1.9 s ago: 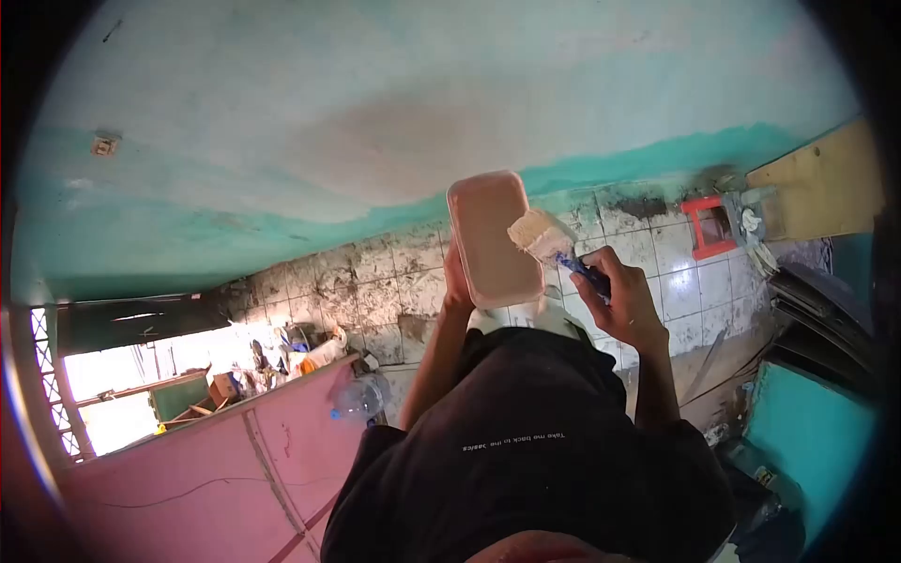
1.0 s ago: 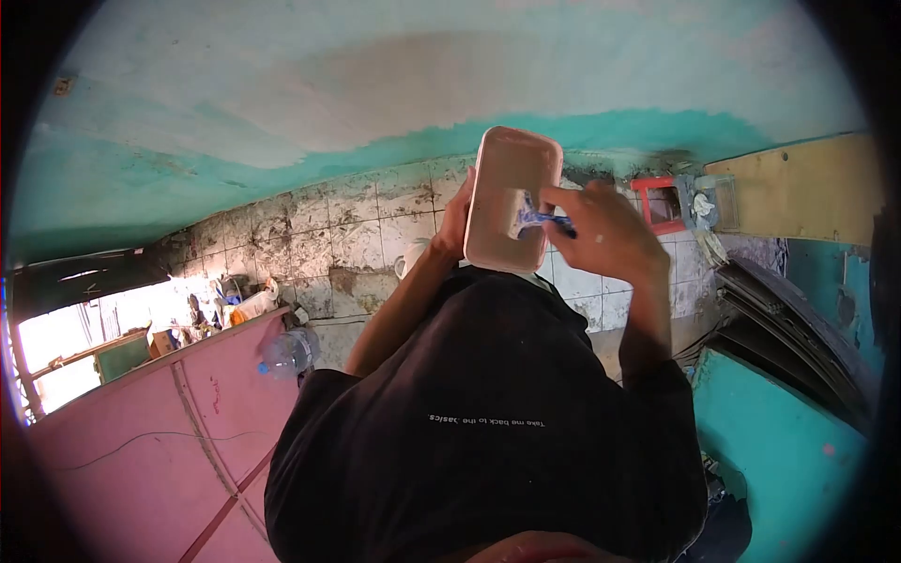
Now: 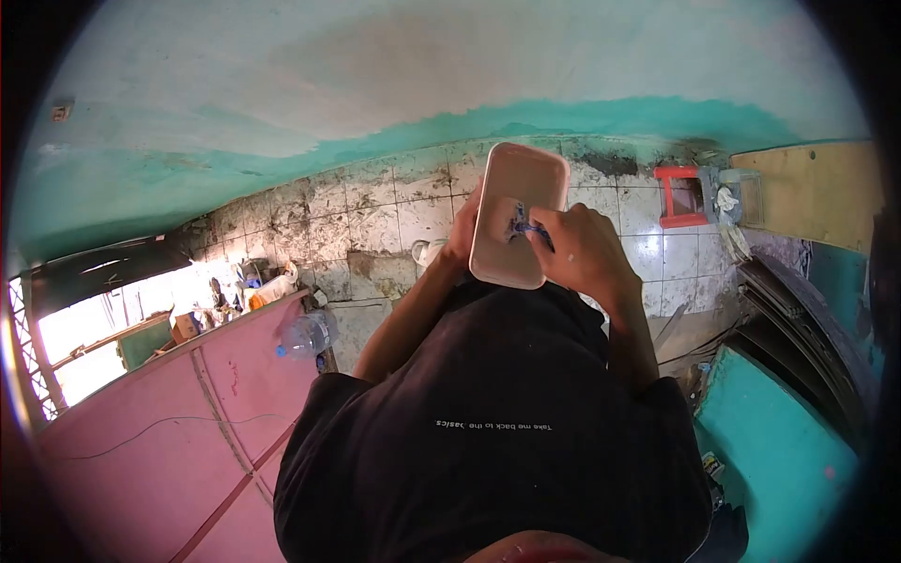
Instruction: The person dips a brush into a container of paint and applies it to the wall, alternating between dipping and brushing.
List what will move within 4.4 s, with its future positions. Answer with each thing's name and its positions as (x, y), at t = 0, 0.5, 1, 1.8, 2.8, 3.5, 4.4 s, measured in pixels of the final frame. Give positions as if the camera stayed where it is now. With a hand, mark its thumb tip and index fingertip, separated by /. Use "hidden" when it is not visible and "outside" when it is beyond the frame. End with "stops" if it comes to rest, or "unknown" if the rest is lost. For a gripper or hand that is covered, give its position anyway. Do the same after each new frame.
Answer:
pink rectangular plastic paint container: (518, 215) (533, 222) (526, 212) (455, 182) (316, 242) (391, 267) (394, 261)
paintbrush with blue handle: (521, 225) (533, 227) (535, 230) (512, 179) (411, 155) (451, 120) (458, 105)
left hand: (487, 184)/(515, 171) (498, 175)/(535, 181) (488, 173)/(529, 173) (423, 184)/(450, 162) (296, 243)/(311, 230) (366, 265)/(378, 260) (373, 258)/(385, 254)
right hand: (535, 230)/(544, 222) (549, 239)/(556, 229) (552, 246)/(557, 235) (528, 204)/(528, 212) (409, 168)/(410, 172) (449, 127)/(452, 133) (454, 114)/(457, 122)

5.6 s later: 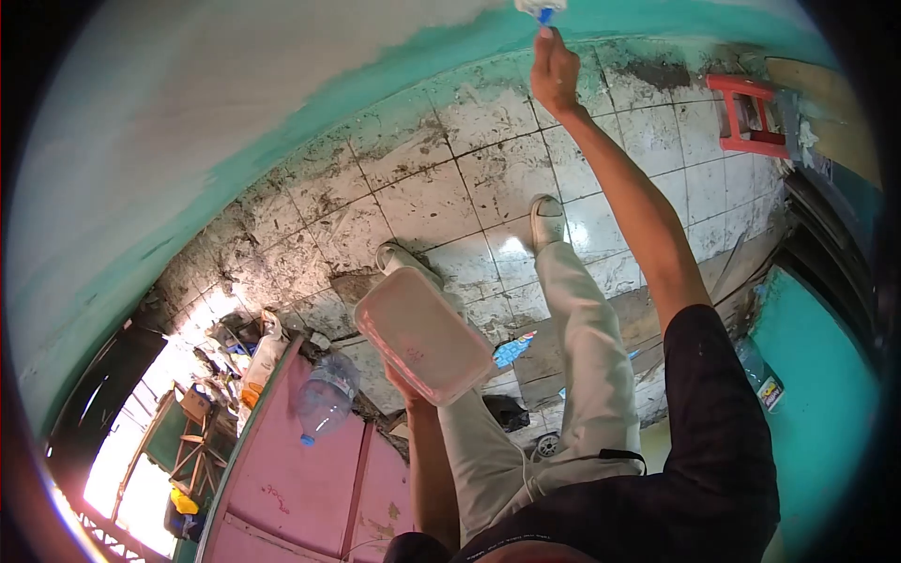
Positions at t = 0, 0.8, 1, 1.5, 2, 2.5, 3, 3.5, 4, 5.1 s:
pink rectangular plastic paint container: (424, 336) (456, 318) (457, 327) (446, 341) (402, 354) (398, 354) (394, 351) (385, 347) (367, 370) (409, 359)
paintbrush with blue handle: (545, 14) (513, 35) (527, 27) (495, 57) outside (457, 54) (448, 4) (441, 29) outside (474, 40)
left hand: (384, 348)/(398, 326) (416, 336)/(429, 314) (413, 341)/(425, 315) (403, 353)/(417, 332) (360, 364)/(377, 338) (358, 368)/(370, 347) (357, 369)/(368, 344) (342, 358)/(358, 334) (322, 382)/(336, 355) (362, 370)/(379, 344)
right hand: (539, 33)/(536, 39) (510, 51)/(516, 60) (526, 35)/(530, 53) (493, 61)/(498, 85) outside/(491, 12) (458, 61)/(466, 89) (444, 29)/(453, 60) (444, 35)/(454, 69) outside/(454, 25) (473, 56)/(476, 70)

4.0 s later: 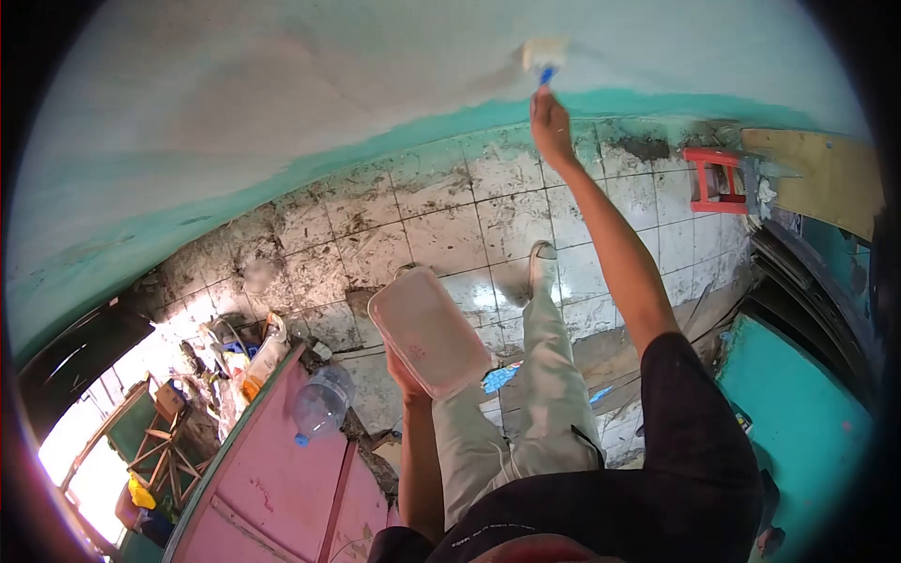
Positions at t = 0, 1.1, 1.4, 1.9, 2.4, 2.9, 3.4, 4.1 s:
pink rectangular plastic paint container: (428, 332) (453, 335) (455, 329) (413, 343) (396, 356) (414, 350) (576, 392) (667, 392)
paintbrush with blue handle: (546, 72) (518, 112) (525, 106) (609, 67) (548, 49) hidden hidden (779, 523)
left hand: (387, 340)/(403, 319) (413, 340)/(429, 321) (411, 331)/(430, 313) (364, 346)/(390, 322) (335, 365)/(364, 334) (335, 370)/(387, 314) (449, 416)/(543, 330) (548, 453)/(668, 317)
right hand: (541, 90)/(532, 109) (517, 124)/(514, 135) (527, 114)/(520, 128) (625, 101)/(589, 94) (540, 70)/(550, 65) unknown

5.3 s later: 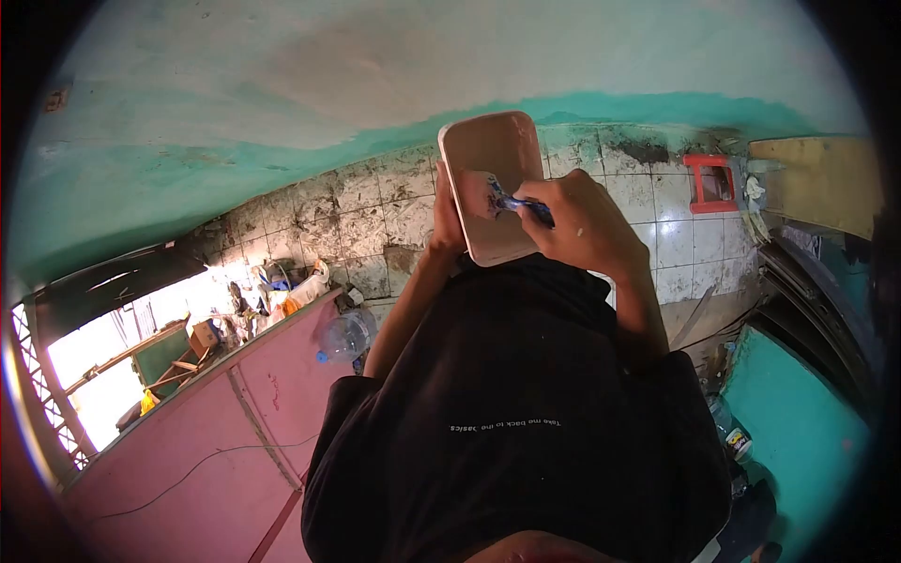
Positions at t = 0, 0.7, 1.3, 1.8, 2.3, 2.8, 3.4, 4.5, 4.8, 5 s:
pink rectangular plastic paint container: (494, 187) (542, 184) (458, 235) (411, 228) (416, 258) (415, 247) (434, 242) (459, 249) (463, 256) (453, 259)
paintbrush with blue handle: (507, 201) (593, 204) (592, 135) (526, 115) (510, 87) (502, 90) (513, 83) (504, 107) (511, 89) (503, 123)
left hand: (436, 161)/(490, 146) (498, 167)/(525, 153) (423, 247)/(448, 247) (389, 243)/(404, 241) (390, 264)/(406, 264) (388, 252)/(406, 254) (409, 249)/(431, 239) (437, 258)/(448, 250) (441, 262)/(449, 259) (433, 264)/(441, 260)
right hand: (529, 208)/(530, 200) (619, 227)/(621, 233) (606, 154)/(605, 166) (534, 125)/(533, 138) (514, 96)/(514, 107) (503, 95)/(505, 106) (514, 92)/(516, 101) (503, 112)/(507, 119) (508, 98)/(507, 103) (505, 122)/(508, 132)

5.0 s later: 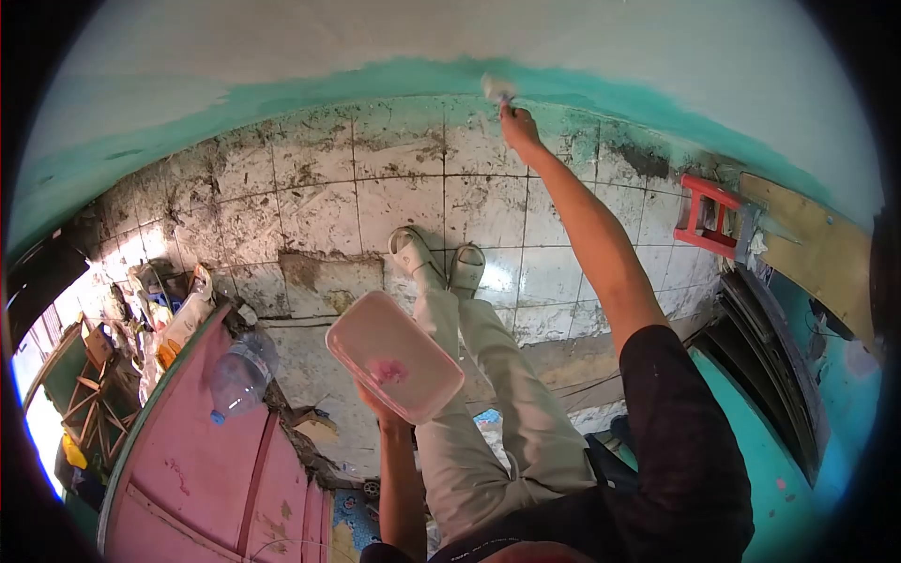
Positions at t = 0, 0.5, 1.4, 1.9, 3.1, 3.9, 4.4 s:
pink rectangular plastic paint container: (394, 356) (393, 359) (351, 372) (294, 430) (244, 445) (142, 542) (81, 446)
paintbrush with blue handle: (503, 97) (775, 10) (622, 34) hidden hidden hidden hidden
left hand: (360, 368)/(373, 358) (340, 375)/(358, 345) (273, 381)/(310, 355) (191, 422)/(242, 396) (141, 468)/(152, 406) unknown
right hand: (508, 98)/(505, 113) (770, 32)/(738, 67) (627, 43)/(622, 85) unknown

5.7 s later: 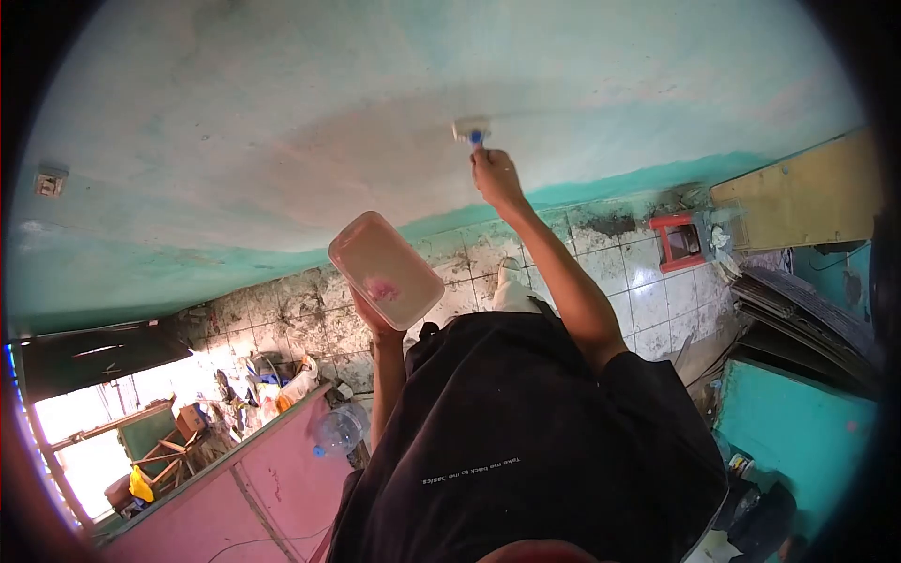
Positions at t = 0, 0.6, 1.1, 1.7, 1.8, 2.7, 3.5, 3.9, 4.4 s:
pink rectangular plastic paint container: (386, 270) (379, 268) (377, 269) (387, 309) (388, 322) (444, 343) (448, 346) (441, 342) (402, 337)
paintbrush with blue handle: (476, 137) (494, 149) (491, 197) (491, 175) (500, 182) (492, 189) (479, 204) (483, 229) (503, 144)
left hand: (353, 282)/(367, 263) (351, 274)/(369, 251) (349, 283)/(366, 256) (352, 326)/(364, 310) (357, 334)/(370, 318) (421, 352)/(430, 338) (429, 352)/(437, 343) (422, 350)/(430, 338) (375, 342)/(389, 338)
right hand: (476, 148)/(470, 170) (492, 153)/(491, 178) (487, 201)/(486, 202) (492, 186)/(491, 203) (501, 191)/(503, 208) (486, 201)/(495, 200) (475, 216)/(483, 223) (478, 233)/(487, 237) (504, 155)/(516, 174)

